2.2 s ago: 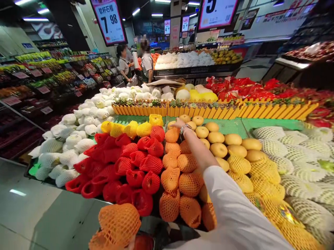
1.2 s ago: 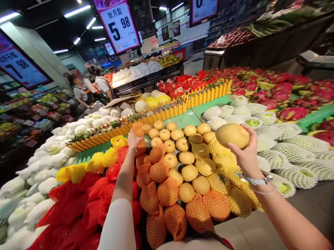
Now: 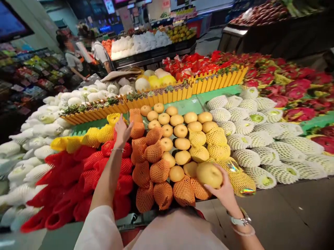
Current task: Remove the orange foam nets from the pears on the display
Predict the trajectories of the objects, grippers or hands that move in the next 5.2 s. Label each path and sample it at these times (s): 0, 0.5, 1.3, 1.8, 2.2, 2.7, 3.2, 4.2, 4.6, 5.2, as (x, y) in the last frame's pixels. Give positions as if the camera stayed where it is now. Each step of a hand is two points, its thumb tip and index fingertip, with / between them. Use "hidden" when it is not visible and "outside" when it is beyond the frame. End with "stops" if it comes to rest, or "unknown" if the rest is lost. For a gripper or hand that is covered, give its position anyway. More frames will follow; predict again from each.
round golden pear: (209, 175) (186, 183) (176, 184) stops
orange foam net: hidden hidden outside outside (182, 245) (190, 243) (188, 242) (187, 226) (178, 226) (191, 227)
left hand: (133, 122)/(122, 116) (136, 193)/(131, 181) outside (140, 249)/(138, 248) (182, 242)/(180, 238) (189, 235)/(189, 223) (188, 235)/(183, 220) (184, 228)/(180, 218) (172, 222)/(171, 221) (187, 232)/(182, 226)
right hand: (204, 181)/(213, 165) (183, 194)/(185, 176) (173, 202)/(176, 183) unknown

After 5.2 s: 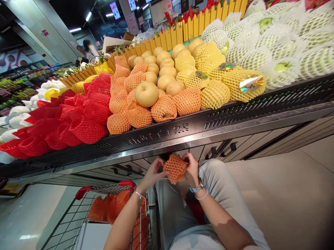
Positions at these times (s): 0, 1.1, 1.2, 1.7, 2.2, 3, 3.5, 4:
orange foam net: (175, 168) (162, 162) (166, 166) (169, 167) (183, 161) (200, 164) (204, 160) (201, 158)
left hand: (168, 170)/(164, 167) (154, 161)/(154, 161) (158, 163)/(159, 161) (161, 170)/(166, 158) (177, 192)/(177, 165) (158, 100)/(145, 82) (151, 106)/(135, 93) (156, 102)/(142, 84)
right hand: (183, 162)/(183, 162) (173, 165)/(168, 167) (172, 168)/(169, 171) (170, 167)/(166, 166) (182, 152)/(174, 147) (210, 160)/(194, 145) (213, 153)/(197, 142) (207, 151)/(193, 142)

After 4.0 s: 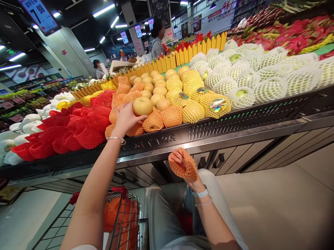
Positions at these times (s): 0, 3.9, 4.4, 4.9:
round golden pear: (142, 106) (165, 178) (165, 175) (163, 171)
orange foam net: (183, 165) (163, 177) (163, 174) (161, 171)
left hand: (147, 116)/(137, 102) (143, 174)/(144, 175) (155, 176)/(154, 170) (146, 169)/(147, 161)

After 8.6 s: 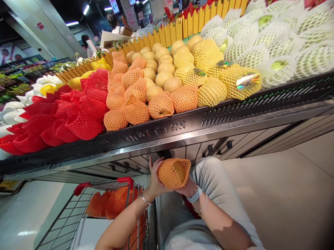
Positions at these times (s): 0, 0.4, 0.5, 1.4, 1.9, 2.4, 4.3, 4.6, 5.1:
round golden pear: (172, 173) (173, 174) (174, 168) (172, 170) (172, 170) (173, 168) (135, 162) (113, 148) (139, 73)
orange foam net: (174, 173) (175, 174) (175, 168) (172, 170) (171, 170) (171, 168) (132, 162) (108, 149) (139, 73)
brownish golden pear: (154, 93) (154, 93) (154, 93) (154, 93) (154, 93) (154, 93) (148, 93) (147, 88) hidden
left hand: (179, 189)/(162, 162) (177, 189)/(164, 163) (178, 186)/(165, 158) (166, 169)/(169, 164) (164, 187)/(151, 151) (178, 184)/(171, 166) (142, 172)/(139, 162) (130, 155)/(121, 150) (153, 89)/(131, 69)

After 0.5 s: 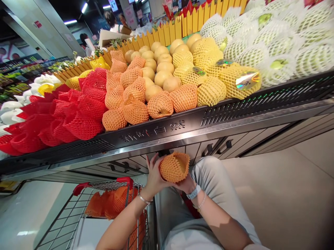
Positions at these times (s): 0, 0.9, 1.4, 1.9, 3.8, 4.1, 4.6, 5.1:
round golden pear: (173, 168) (171, 170) (171, 170) (172, 168) (137, 161) (116, 148) (141, 75) (150, 79)
orange foam net: (174, 168) (171, 170) (170, 170) (170, 168) (135, 162) (112, 149) (141, 75) (150, 78)
brownish golden pear: (153, 92) (153, 92) (153, 92) (153, 92) (147, 92) (146, 87) hidden hidden
left hand: (177, 186)/(164, 158) (165, 169)/(168, 164) (163, 187)/(150, 151) (177, 184)/(171, 166) (142, 172)/(138, 162) (129, 155)/(120, 151) (151, 89)/(130, 69) (158, 91)/(139, 76)

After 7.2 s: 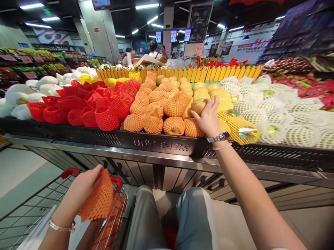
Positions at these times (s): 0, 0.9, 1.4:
orange foam net: hidden (160, 192) (167, 184)
right hand: (191, 112)/(203, 99) (163, 171)/(159, 166) (172, 169)/(171, 172)

